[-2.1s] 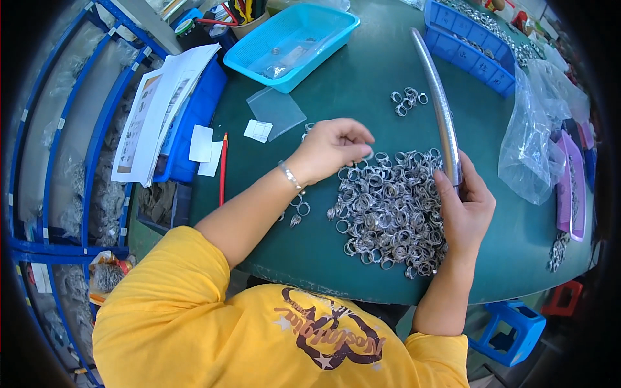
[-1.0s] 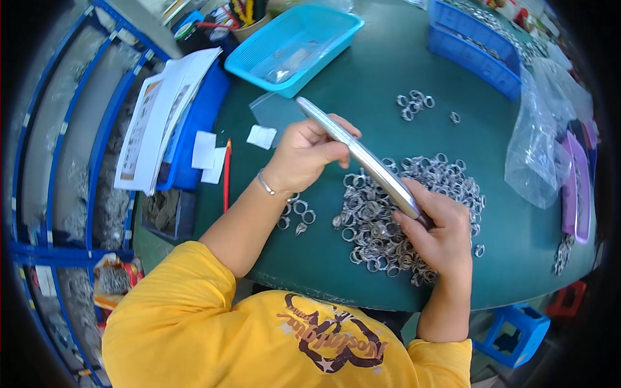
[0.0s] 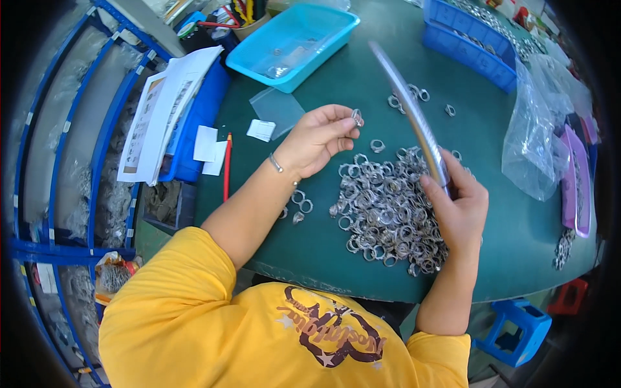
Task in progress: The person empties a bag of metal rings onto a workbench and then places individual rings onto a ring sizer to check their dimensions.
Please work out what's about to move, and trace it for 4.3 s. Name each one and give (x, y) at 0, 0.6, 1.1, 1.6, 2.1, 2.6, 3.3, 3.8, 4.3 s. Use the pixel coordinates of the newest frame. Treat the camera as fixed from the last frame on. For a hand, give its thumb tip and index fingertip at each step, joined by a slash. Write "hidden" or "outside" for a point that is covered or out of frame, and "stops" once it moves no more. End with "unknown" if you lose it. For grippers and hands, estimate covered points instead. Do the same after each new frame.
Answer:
tapered metal ring sizer rod: (416, 114) (360, 147) (380, 133) (514, 101) (441, 101) (369, 146) (426, 99) (522, 119) (420, 103)
silver ring: (357, 117) (352, 141) (321, 65) (449, 106) (456, 111) stops
silver ring: hidden hidden hidden hidden (364, 118) (315, 99) (411, 100) (452, 105) (452, 105)
left hand: (350, 118)/(356, 117) (346, 152)/(350, 112) (320, 72)/(328, 61) (445, 108)/(446, 100) (363, 131)/(364, 131) (308, 104)/(319, 91) (380, 65)/(381, 58) (423, 138)/(409, 127) (344, 127)/(356, 131)
right hand: (428, 178)/(439, 151) (396, 199)/(398, 168) (407, 191)/(414, 159) (492, 155)/(500, 140) (438, 172)/(450, 148) (402, 199)/(407, 167) (427, 174)/(441, 147) (496, 158)/(501, 143) (422, 175)/(431, 148)

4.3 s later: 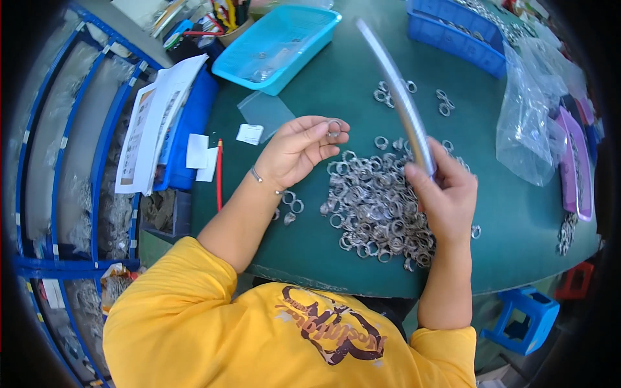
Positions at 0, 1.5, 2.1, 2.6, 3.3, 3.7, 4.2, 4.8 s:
tapered metal ring sizer rod: (404, 95) (410, 100) (376, 116) (337, 151) (340, 153) (395, 123) (415, 105) (345, 154)
silver ring: (334, 128) (338, 95) (325, 95) stops
silver ring: hidden hidden (292, 109) (269, 108) (310, 138) (373, 103) (319, 101) (319, 101)
silver ring: hidden hidden (297, 139) (297, 139) (297, 139) (297, 139) (297, 139) (271, 113)
left hand: (330, 125)/(342, 128) (342, 102)/(343, 89) (299, 120)/(298, 118) (269, 116)/(280, 99) (317, 159)/(318, 133) (367, 102)/(375, 96) (320, 101)/(320, 92) (259, 109)/(275, 103)
right hand: (410, 168)/(419, 140) (418, 164)/(431, 139) (398, 184)/(410, 151) (382, 204)/(382, 169) (385, 204)/(384, 170) (421, 185)/(425, 153) (429, 170)/(436, 144) (385, 205)/(385, 171)

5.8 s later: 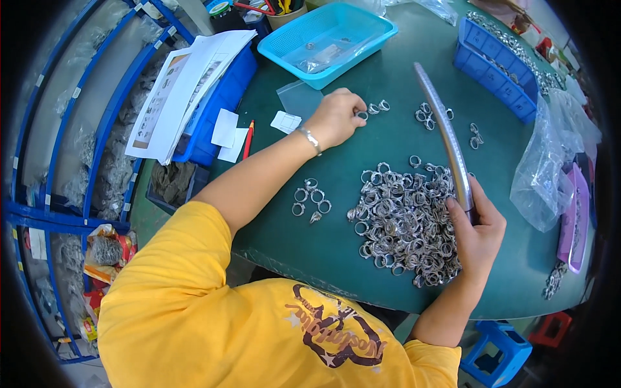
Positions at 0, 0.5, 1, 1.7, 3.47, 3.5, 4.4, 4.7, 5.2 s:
tapered metal ring sizer rod: (449, 136) (433, 136) (401, 152) (354, 178) (392, 157) (391, 160) (367, 169) (479, 122) (486, 119)
silver ring: (310, 183) (311, 186) (317, 175) (328, 158) hidden hidden hidden hidden hidden
silver ring: (317, 196) (317, 196) (317, 196) (317, 196) (310, 121) (309, 119) (342, 145) (396, 117) hidden
silver ring: (414, 161) (414, 161) (414, 161) (414, 161) (414, 161) (414, 161) (414, 161) (414, 161) (383, 133)
left hand: (361, 120)/(363, 108) (316, 188)/(313, 178) (317, 178)/(316, 173) (332, 177)/(340, 149) (310, 117)/(321, 116) (305, 111)/(319, 110) (333, 149)/(343, 128) (393, 127)/(395, 109) (417, 167)/(407, 158)
right hand: (452, 202)/(467, 176) (440, 205)/(454, 176) (419, 216)/(430, 183) (396, 229)/(399, 199) (416, 220)/(426, 187) (414, 221)/(424, 189) (401, 225)/(406, 194) (462, 191)/(481, 169) (466, 188)/(484, 169)

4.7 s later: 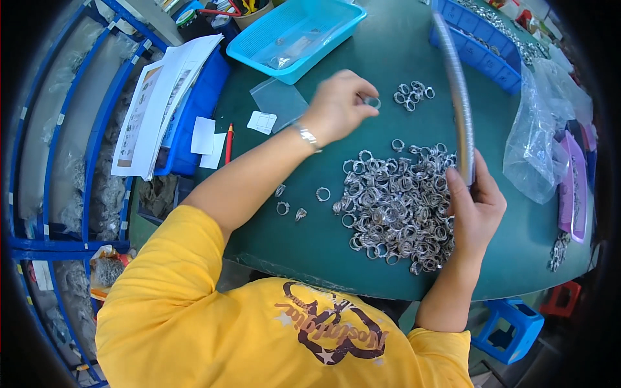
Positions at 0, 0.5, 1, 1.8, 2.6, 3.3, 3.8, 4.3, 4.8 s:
tapered metal ring sizer rod: (460, 97) (467, 93) (378, 140) (357, 148) (420, 115) (407, 118) (361, 153) (348, 161) (342, 170)
silver ring: (398, 145) (360, 121) (308, 92) (336, 129) (350, 94) hidden hidden hidden hidden
silver ring: (323, 194) (323, 194) (323, 194) (323, 194) (323, 194) (323, 189) (282, 111) (285, 122) (312, 156)
left hand: (371, 113)/(371, 95) (401, 151)/(390, 143) (293, 94)/(306, 89) (332, 136)/(340, 117) (345, 96)/(347, 85) (329, 190)/(332, 179) (272, 108)/(286, 105) (288, 128)/(295, 111) (322, 178)/(325, 147)
right hand: (450, 171)/(468, 146) (453, 168)/(470, 145) (407, 203)/(415, 171) (399, 204)/(403, 172) (428, 181)/(440, 153) (419, 186)/(430, 155) (398, 210)/(401, 177) (391, 211)/(391, 180) (391, 214)/(389, 185)

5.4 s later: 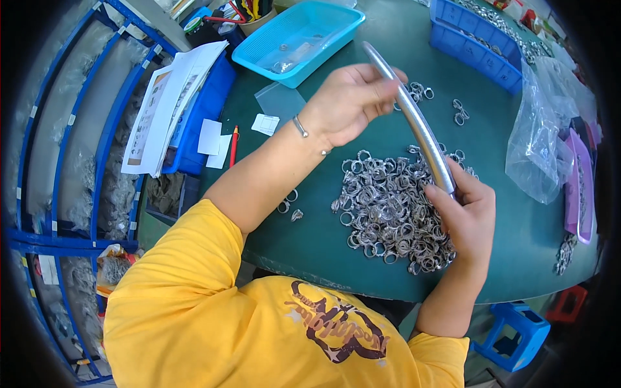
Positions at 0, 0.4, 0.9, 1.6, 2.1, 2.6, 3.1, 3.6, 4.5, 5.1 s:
tapered metal ring sizer rod: (416, 118) (427, 110) (399, 117) (339, 162) (391, 130) (443, 98) (450, 96) (373, 223) (430, 223) (431, 217)
silver ring: (399, 87) (354, 86) hidden hidden hidden hidden hidden hidden hidden hidden
silver ring: (291, 195) (291, 195) (290, 193) (271, 124) (307, 163) (360, 82) hidden hidden hidden hidden
silver ring: (282, 207) (282, 207) (282, 207) (282, 207) (282, 207) (282, 207) (282, 207) (303, 173) (351, 100) hidden
left hand: (391, 81)/(402, 79) (359, 83)/(359, 76) (292, 195)/(295, 186) (283, 130)/(283, 114) (317, 182)/(322, 154) (363, 94)/(360, 76) (313, 170)/(322, 154) (295, 168)/(303, 163) (358, 111)/(352, 97) (310, 216)/(314, 203)
right hand: (431, 186)/(445, 153) (432, 177)/(437, 152) (413, 192)/(423, 161) (378, 211)/(379, 182) unknown

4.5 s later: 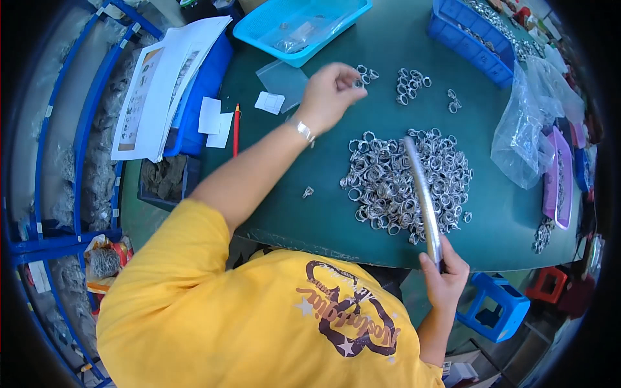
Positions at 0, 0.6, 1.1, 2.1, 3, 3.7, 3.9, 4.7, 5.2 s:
tapered metal ring sizer rod: (425, 199) (425, 193) (375, 198) (389, 201) (448, 206) (393, 202) (388, 199) (472, 221) (468, 211)
silver ring: (308, 192) (308, 192) (320, 167) (355, 135) hidden hidden hidden hidden hidden
silver ring: hidden hidden hidden hidden (421, 129) (395, 200) (392, 198) hidden hidden
left hand: (362, 94)/(356, 80) (316, 193)/(320, 180) (313, 154)/(324, 149) (360, 148)/(365, 128) (419, 129)/(416, 127) (388, 217)/(402, 192) (384, 216)/(398, 191) (434, 107)/(435, 95) (449, 144)/(438, 136)
right hand: (423, 258)/(437, 234) (426, 253)/(439, 230) (400, 248)/(406, 221) (396, 261)/(411, 233) (433, 263)/(450, 244) (409, 250)/(422, 227) (408, 249)/(421, 227) (446, 269)/(463, 254) (445, 258)/(459, 243)

